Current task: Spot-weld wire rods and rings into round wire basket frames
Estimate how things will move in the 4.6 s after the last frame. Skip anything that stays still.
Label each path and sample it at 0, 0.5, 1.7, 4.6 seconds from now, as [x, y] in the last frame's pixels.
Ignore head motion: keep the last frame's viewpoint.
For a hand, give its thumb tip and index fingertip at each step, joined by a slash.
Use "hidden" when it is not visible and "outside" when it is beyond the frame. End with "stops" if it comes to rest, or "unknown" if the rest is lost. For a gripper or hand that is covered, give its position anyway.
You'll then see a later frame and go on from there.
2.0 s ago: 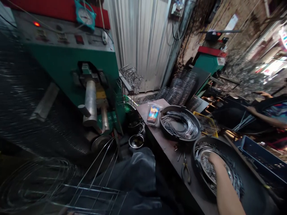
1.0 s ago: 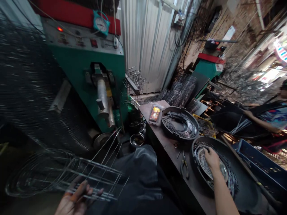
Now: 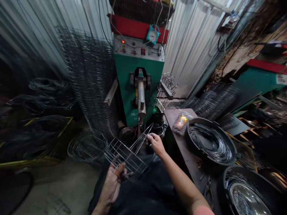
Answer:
wire basket frame with long rods: [128, 156] [127, 152] [125, 148] [121, 166]
left hand: [125, 164]/[120, 154] [124, 156]/[119, 151] [125, 150]/[118, 145] [119, 176]/[115, 163]
right hand: [147, 135]/[147, 139] [144, 131]/[144, 134] [140, 154]/[138, 153] [248, 200]/[246, 200]

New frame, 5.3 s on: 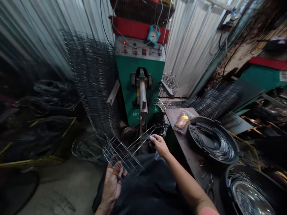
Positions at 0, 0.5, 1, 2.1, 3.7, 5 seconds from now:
wire basket frame with long rods: [125, 154] [124, 151] [127, 157] [124, 144] [125, 164] hidden
left hand: [121, 163]/[118, 161] [122, 160]/[118, 154] [116, 159]/[104, 153] [141, 133]/[140, 130] [127, 199]/[118, 175] [38, 204]/[27, 200]
right hand: [150, 136]/[149, 140] [146, 133]/[147, 139] [145, 138]/[146, 143] [145, 127]/[146, 131] [142, 161]/[138, 165] unknown

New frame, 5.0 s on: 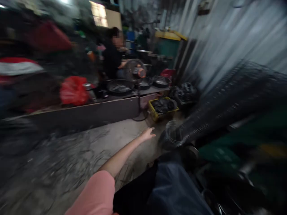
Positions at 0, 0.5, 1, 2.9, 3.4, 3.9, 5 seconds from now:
curved wire basket frame: hidden hidden hidden [219, 188] [220, 192] outside [231, 191]
left hand: [154, 135]/[153, 129] [186, 151]/[186, 147] [190, 135]/[187, 136] [234, 205]/[227, 189] [231, 206]/[227, 195] outside/[222, 209] [241, 188]/[231, 182]

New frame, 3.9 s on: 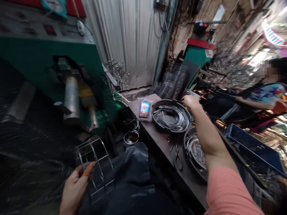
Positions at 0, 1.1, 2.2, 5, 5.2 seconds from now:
curved wire basket frame: [95, 166] [80, 151] [82, 147] hidden [84, 148]
thin curved wire rod: hidden [102, 127] [102, 124] hidden [114, 139]
thin curved wire rod: hidden hidden hidden [163, 107] [120, 124]
left hand: [95, 163]/[94, 163] [75, 143]/[77, 144] [76, 137]/[77, 139] unknown

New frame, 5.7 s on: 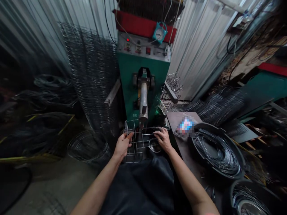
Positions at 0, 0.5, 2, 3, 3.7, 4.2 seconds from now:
curved wire basket frame: [134, 141] [134, 140] [129, 151] [133, 163] [130, 159] [135, 148]
left hand: [134, 132]/[133, 133] [134, 131]/[132, 132] [127, 138]/[124, 140] [124, 197]/[119, 178] [130, 155]/[124, 152] [133, 140]/[128, 141]
right hand: [155, 134]/[153, 133] [154, 132]/[151, 132] [143, 162]/[142, 156] [150, 132]/[143, 139] [149, 144]/[150, 146] [147, 133]/[149, 135]

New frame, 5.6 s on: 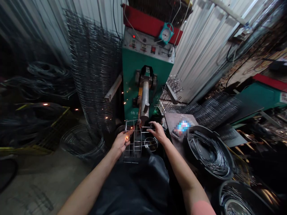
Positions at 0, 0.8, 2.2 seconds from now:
right hand: [147, 128]/[148, 126] [146, 129]/[148, 131] [146, 133]/[148, 132]

